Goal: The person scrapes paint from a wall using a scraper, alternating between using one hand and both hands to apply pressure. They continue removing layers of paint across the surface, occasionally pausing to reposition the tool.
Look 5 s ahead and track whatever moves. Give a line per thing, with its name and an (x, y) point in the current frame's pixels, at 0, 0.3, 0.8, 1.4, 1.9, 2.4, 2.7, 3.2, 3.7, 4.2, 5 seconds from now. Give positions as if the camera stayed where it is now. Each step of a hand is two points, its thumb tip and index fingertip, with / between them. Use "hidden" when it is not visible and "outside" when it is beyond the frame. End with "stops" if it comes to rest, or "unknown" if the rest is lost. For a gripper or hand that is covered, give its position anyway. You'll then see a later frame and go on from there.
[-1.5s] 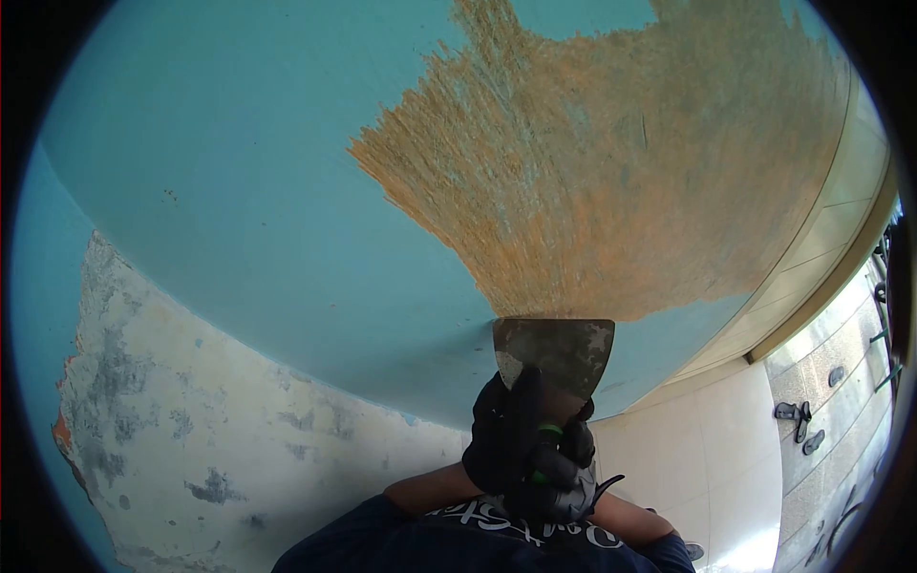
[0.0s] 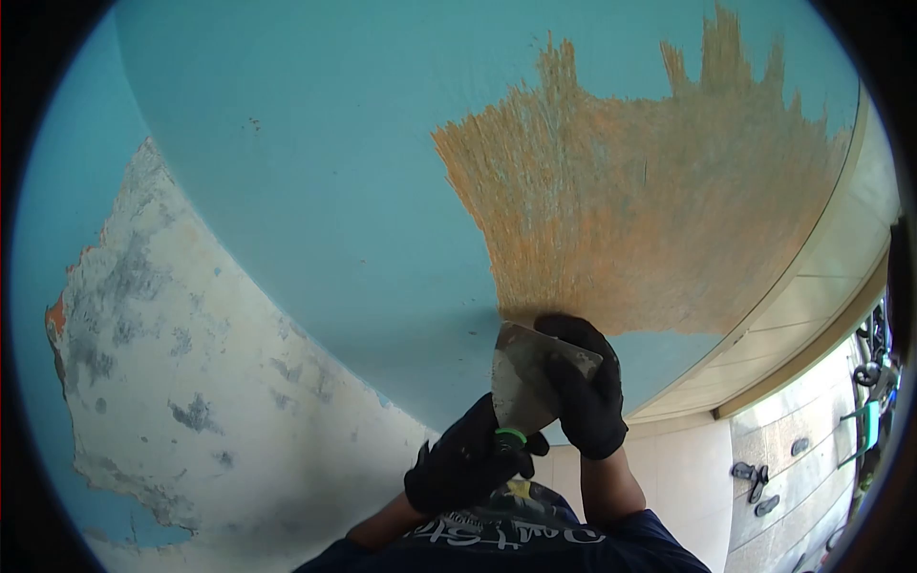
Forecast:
metal scraper with green and black handle: (523, 404) (501, 407) (497, 413) (501, 402) (501, 398) (512, 359) (513, 391) (511, 401) (518, 363) (525, 401) (599, 437)
left hand: (528, 457)/(533, 411) (510, 484)/(473, 434) (490, 480)/(478, 436) (504, 472)/(469, 443) (506, 460)/(475, 438) (488, 408)/(470, 391) (504, 452)/(484, 432) (511, 473)/(486, 446) (492, 420)/(473, 401) (528, 477)/(502, 453) (550, 463)/(550, 419)
right hand: (546, 364)/(536, 341) (549, 356)/(535, 352) (539, 378)/(514, 371) (542, 372)/(521, 361) (545, 372)/(523, 365) (554, 352)/(538, 341) (547, 365)/(534, 365) (547, 373)/(530, 374) (556, 346)/(547, 353) (546, 365)/(541, 350) (591, 472)/(582, 453)

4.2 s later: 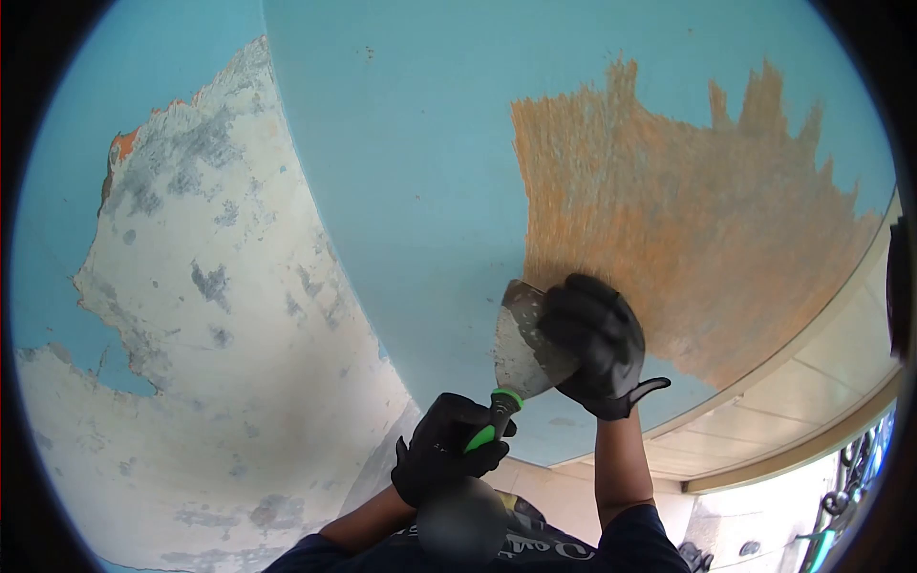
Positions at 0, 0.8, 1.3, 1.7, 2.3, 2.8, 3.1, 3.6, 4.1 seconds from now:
metal scraper with green and black handle: (519, 372) (574, 440) (540, 400) (527, 364) (535, 347) (532, 367) (536, 315) (533, 366) (537, 337)
left hand: (495, 453)/(480, 419) (521, 443)/(535, 402) (524, 364)/(528, 356) (518, 317)/(521, 319) (525, 295)/(527, 298) (524, 315)/(526, 327) (519, 257)/(523, 269) (522, 328)/(528, 331) (524, 290)/(529, 294)
right hand: (548, 344)/(549, 323) (555, 471)/(552, 450) (509, 435)/(519, 408) (493, 395)/(495, 385) (497, 382)/(507, 357) (498, 406)/(516, 375) (491, 366)/(516, 332) (505, 399)/(510, 380) (491, 367)/(520, 338)

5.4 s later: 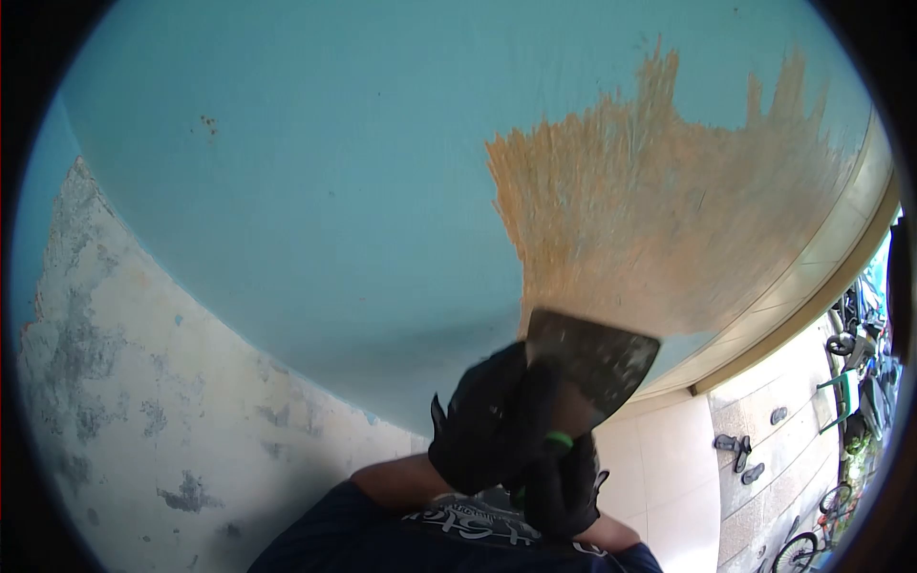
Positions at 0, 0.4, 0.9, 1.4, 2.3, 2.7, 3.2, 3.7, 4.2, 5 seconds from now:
metal scraper with green and black handle: (572, 404) (557, 416) (578, 366) (554, 414) (553, 417) (553, 415) (623, 449) (555, 453) (583, 456) (558, 463)
left hand: (549, 371)/(545, 367) (538, 382)/(539, 386) (541, 328)/(543, 336) (535, 377)/(539, 378) (533, 368)/(541, 369) (533, 371)/(539, 363) (602, 445)/(597, 429) (541, 506)/(537, 457) (497, 511)/(495, 497) (551, 525)/(533, 483)
right hand: (523, 461)/(528, 446) (516, 475)/(521, 465) (515, 441)/(532, 413) (515, 466)/(520, 442) (520, 463)/(524, 458) (535, 449)/(524, 453) (565, 490)/(566, 460) (554, 484)/(543, 464) (589, 477)/(570, 467) (591, 437)/(584, 421)

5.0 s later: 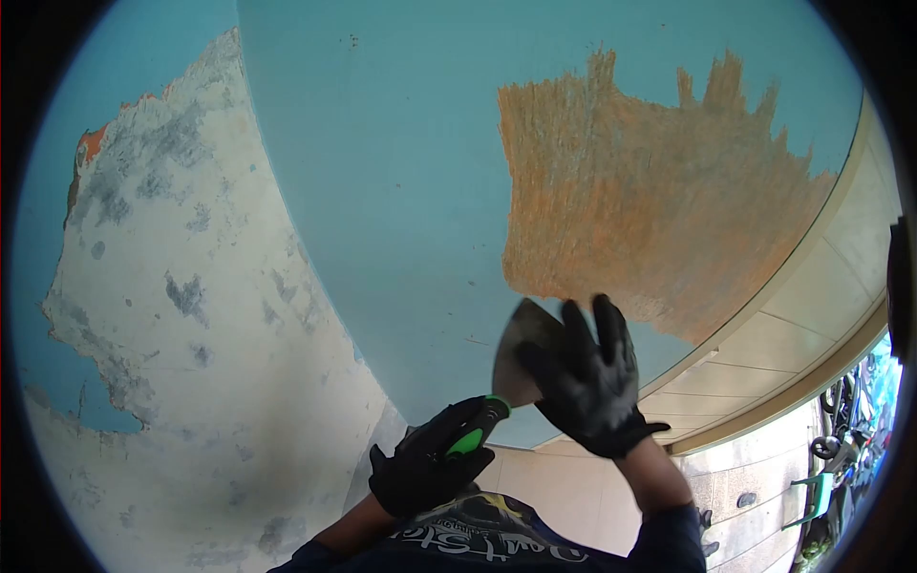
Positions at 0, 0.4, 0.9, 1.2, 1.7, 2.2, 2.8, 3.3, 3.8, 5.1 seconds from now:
metal scraper with green and black handle: (512, 384) (494, 341) (491, 352) (497, 296) (491, 351) (496, 308) (494, 349) (510, 316) (496, 341) (498, 297)
left hand: (491, 457)/(485, 400) (470, 430)/(439, 380) (462, 431)/(450, 397) (458, 360)/(447, 330) (459, 432)/(446, 396) (457, 367)/(442, 341) (458, 426)/(445, 396) (473, 404)/(460, 369) (461, 411)/(443, 393) (436, 371)/(434, 362)
right hand: (548, 371)/(542, 340) (524, 319)/(510, 294) (515, 323)/(502, 297) (531, 272)/(525, 255) (520, 323)/(506, 302) (527, 284)/(519, 262) (523, 321)/(507, 296) (543, 280)/(531, 249) (526, 312)/(509, 293) (534, 266)/(518, 232)

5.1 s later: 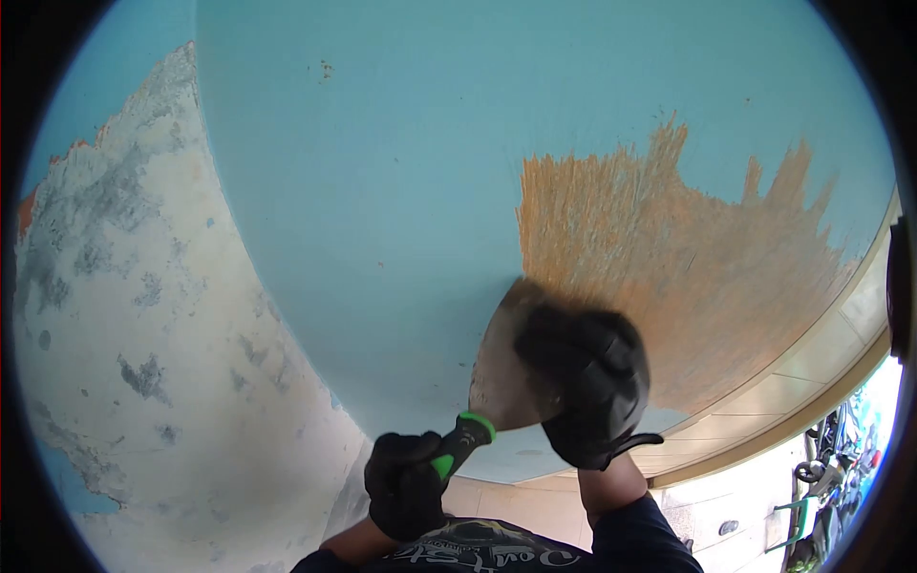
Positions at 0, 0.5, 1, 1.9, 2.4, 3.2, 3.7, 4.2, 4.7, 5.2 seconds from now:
metal scraper with green and black handle: (494, 400) (479, 411) (488, 385) (481, 419) (480, 397) (481, 408) (483, 403) (474, 381) (461, 411) (462, 397)
left hand: (421, 464)/(420, 454) (422, 452)/(416, 443) (406, 442)/(415, 425) (429, 470)/(413, 455) (422, 449)/(409, 438) (434, 466)/(410, 443) (406, 450)/(405, 438) (399, 445)/(400, 424) (403, 468)/(388, 455) (386, 446)/(384, 425)
right hand: (540, 374)/(527, 342) (519, 388)/(505, 362) (540, 356)/(535, 335) (515, 391)/(511, 369) (520, 366)/(518, 341) (521, 375)/(518, 354) (528, 370)/(521, 347) (524, 348)/(518, 320) (506, 387)/(502, 363) (511, 376)/(513, 350)

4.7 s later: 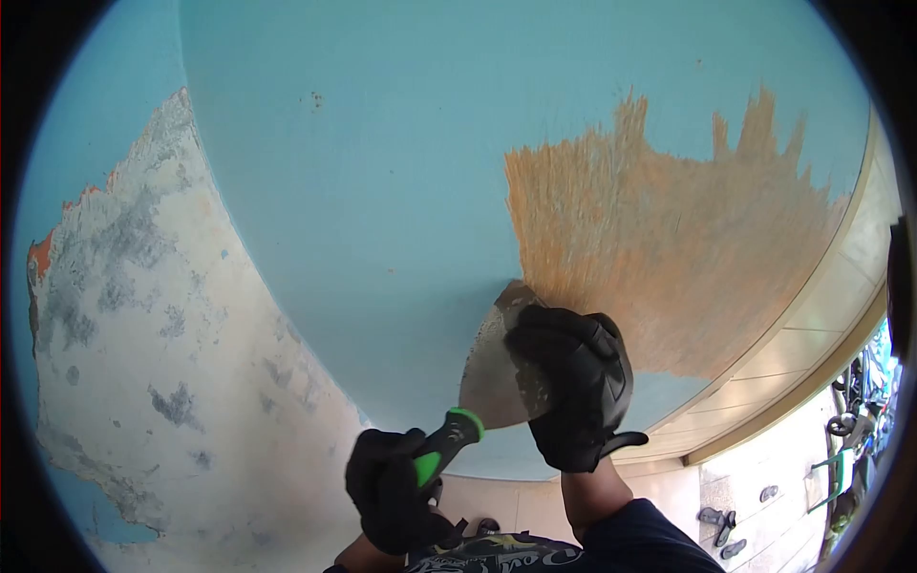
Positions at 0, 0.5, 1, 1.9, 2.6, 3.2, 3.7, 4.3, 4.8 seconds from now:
metal scraper with green and black handle: (483, 398) (481, 383) (482, 371) (480, 360) (483, 358) (497, 384) (496, 383) (486, 379) (492, 384)
left hand: (435, 464)/(419, 452) (415, 441)/(411, 423) (413, 428)/(410, 423) (432, 439)/(408, 421) (414, 431)/(415, 416) (409, 440)/(420, 425) (405, 440)/(417, 428) (406, 441)/(416, 426) (411, 452)/(421, 436)
right hand: (522, 369)/(514, 345) (525, 357)/(522, 330) (525, 335)/(520, 307) (530, 335)/(525, 306) (532, 326)/(530, 292) (536, 337)/(536, 313) (538, 331)/(533, 307) (532, 340)/(532, 312) (536, 346)/(536, 327)

